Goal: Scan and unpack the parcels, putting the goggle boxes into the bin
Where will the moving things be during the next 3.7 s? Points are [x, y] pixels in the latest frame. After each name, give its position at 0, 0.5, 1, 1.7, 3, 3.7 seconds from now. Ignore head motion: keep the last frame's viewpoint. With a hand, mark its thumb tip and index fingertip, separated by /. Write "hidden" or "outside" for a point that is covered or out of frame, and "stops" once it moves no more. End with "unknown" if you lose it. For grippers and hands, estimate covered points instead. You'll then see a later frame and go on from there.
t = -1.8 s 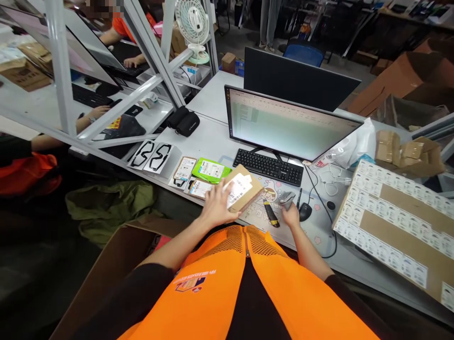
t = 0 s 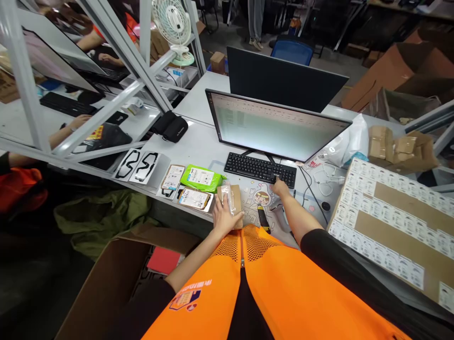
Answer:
small brown cardboard parcel: [230, 204] [235, 198] [239, 204] [245, 208] [241, 203] [241, 218]
yellow and black utility knife: [263, 219] [260, 213] [265, 217] [273, 221] [279, 228] [261, 240]
left hand: [241, 212]/[225, 194] [234, 216]/[237, 189] [237, 218]/[242, 192] [238, 222]/[238, 195] [243, 216]/[232, 202] [231, 205]/[234, 199]
right hand: [273, 185]/[277, 180] [258, 217]/[261, 206] [267, 210]/[262, 205] [260, 204]/[264, 210] [269, 211]/[272, 217] [258, 220]/[259, 227]

